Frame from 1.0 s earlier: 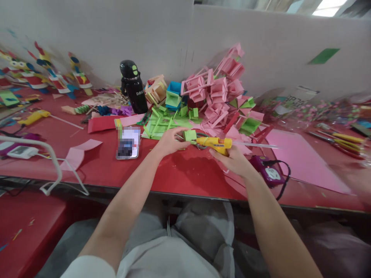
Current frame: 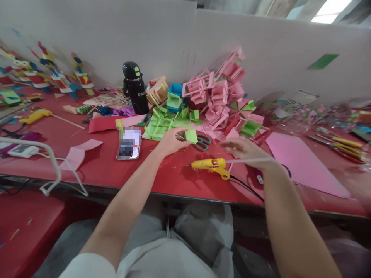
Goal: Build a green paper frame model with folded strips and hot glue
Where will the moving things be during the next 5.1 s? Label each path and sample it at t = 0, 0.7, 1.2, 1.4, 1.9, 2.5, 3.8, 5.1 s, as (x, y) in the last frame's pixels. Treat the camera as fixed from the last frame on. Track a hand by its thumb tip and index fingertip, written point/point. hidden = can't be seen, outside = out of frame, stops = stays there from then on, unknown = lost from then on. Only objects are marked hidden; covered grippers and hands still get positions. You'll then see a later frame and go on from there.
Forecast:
green folded paper strip: (194, 115) (200, 119) (199, 135) (198, 136) (198, 139) (200, 138) (197, 139) hidden
right hand: (222, 151)/(216, 146) (200, 118)/(203, 117) (199, 133)/(202, 133) (197, 135)/(202, 135) (198, 138)/(203, 138) (201, 137)/(201, 134) (195, 136)/(197, 134) (194, 141)/(193, 131)

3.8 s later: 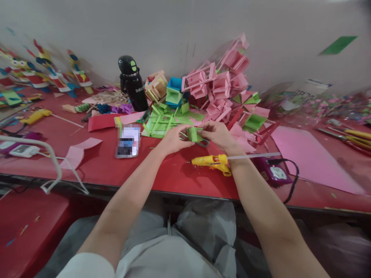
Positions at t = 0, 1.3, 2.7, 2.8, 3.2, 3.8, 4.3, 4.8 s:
yellow hot glue gun: (213, 161) (213, 161) (213, 161) (213, 161) (213, 161) (219, 155) (219, 139) (216, 139)
left hand: (194, 145)/(195, 128) (191, 138)/(190, 131) (188, 134)/(186, 127) (187, 133)/(185, 129) (189, 133)/(188, 131) (190, 135)/(192, 129) (193, 141)/(193, 129) (192, 144)/(193, 132)
right hand: (195, 132)/(198, 130) (194, 137)/(193, 127) (201, 128)/(199, 124) (206, 126)/(205, 124) (225, 149)/(219, 148) (211, 162)/(207, 156) (210, 145)/(207, 140) (209, 144)/(205, 139)

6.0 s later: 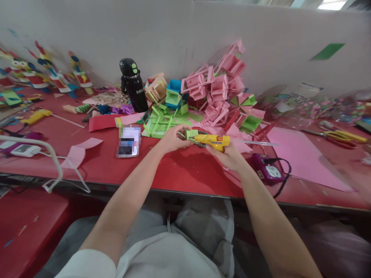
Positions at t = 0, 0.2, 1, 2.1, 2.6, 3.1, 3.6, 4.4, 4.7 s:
yellow hot glue gun: (213, 141) (215, 142) (205, 158) stops
green folded paper strip: (184, 109) (184, 109) (184, 109) (188, 110) (198, 125) (195, 130) (201, 129) (206, 130) (206, 132)
right hand: (207, 146)/(202, 140) (208, 148)/(203, 142) (204, 171)/(201, 161) (191, 112)/(190, 114) (203, 128)/(203, 121) (200, 131)/(198, 125) (202, 129)/(202, 123) (208, 127)/(208, 125) (203, 128)/(205, 127)

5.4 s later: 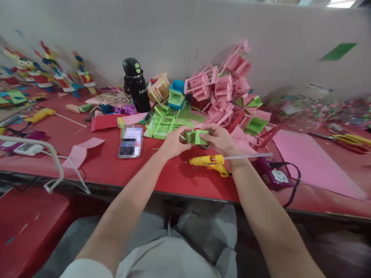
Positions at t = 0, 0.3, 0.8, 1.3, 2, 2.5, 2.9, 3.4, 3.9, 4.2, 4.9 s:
left hand: (192, 146)/(192, 132) (192, 147)/(195, 132) (197, 149)/(195, 132) (198, 150)/(198, 132) (196, 151)/(197, 129) (193, 149)/(198, 133) (194, 142)/(194, 129) (192, 137)/(189, 129) (194, 141)/(190, 131) stops
right hand: (198, 136)/(202, 130) (195, 137)/(198, 131) (194, 136)/(198, 132) (195, 137)/(197, 134) (196, 138)/(196, 132) (195, 138)/(199, 134) (194, 138)/(198, 132) (204, 134)/(200, 130) (206, 136)/(205, 134) (204, 137)/(204, 133) (203, 135)/(203, 136)

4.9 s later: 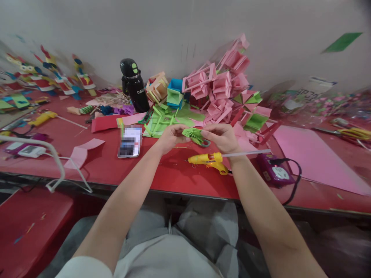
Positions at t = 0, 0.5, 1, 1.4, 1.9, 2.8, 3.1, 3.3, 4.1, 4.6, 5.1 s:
left hand: (192, 141)/(191, 132) (194, 141)/(192, 132) (196, 139)/(193, 133) (193, 139)/(191, 135) (187, 143)/(189, 141) (194, 140)/(192, 133) (194, 140)/(191, 136) (193, 138)/(190, 137) (189, 134)/(191, 133) stops
right hand: (200, 133)/(201, 134) (197, 136)/(195, 127) (197, 136)/(200, 131) (196, 139)/(197, 131) (192, 144)/(191, 135) (195, 138)/(194, 133) (194, 139)/(193, 135) (194, 139)/(193, 136) (193, 136)/(193, 133) (191, 138)/(190, 131) (192, 138)/(193, 136)

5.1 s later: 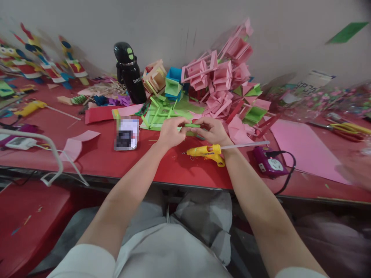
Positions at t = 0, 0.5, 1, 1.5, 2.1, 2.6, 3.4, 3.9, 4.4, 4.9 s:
left hand: (186, 128)/(190, 126) (186, 129)/(190, 127) (186, 129)/(190, 127) (192, 126)/(192, 124) (192, 127)/(189, 124) (192, 130)/(192, 126) (192, 128)/(191, 128) (190, 128)/(191, 129) (194, 127)/(192, 126) (191, 127)/(190, 123)
right hand: (191, 130)/(192, 128) (190, 130)/(194, 130) (190, 130)/(194, 131) (192, 127)/(193, 126) (193, 127)/(193, 126) (192, 130)/(196, 133) (192, 128)/(196, 131) (190, 129)/(193, 131) (193, 126)/(200, 131) (195, 122)/(193, 120)

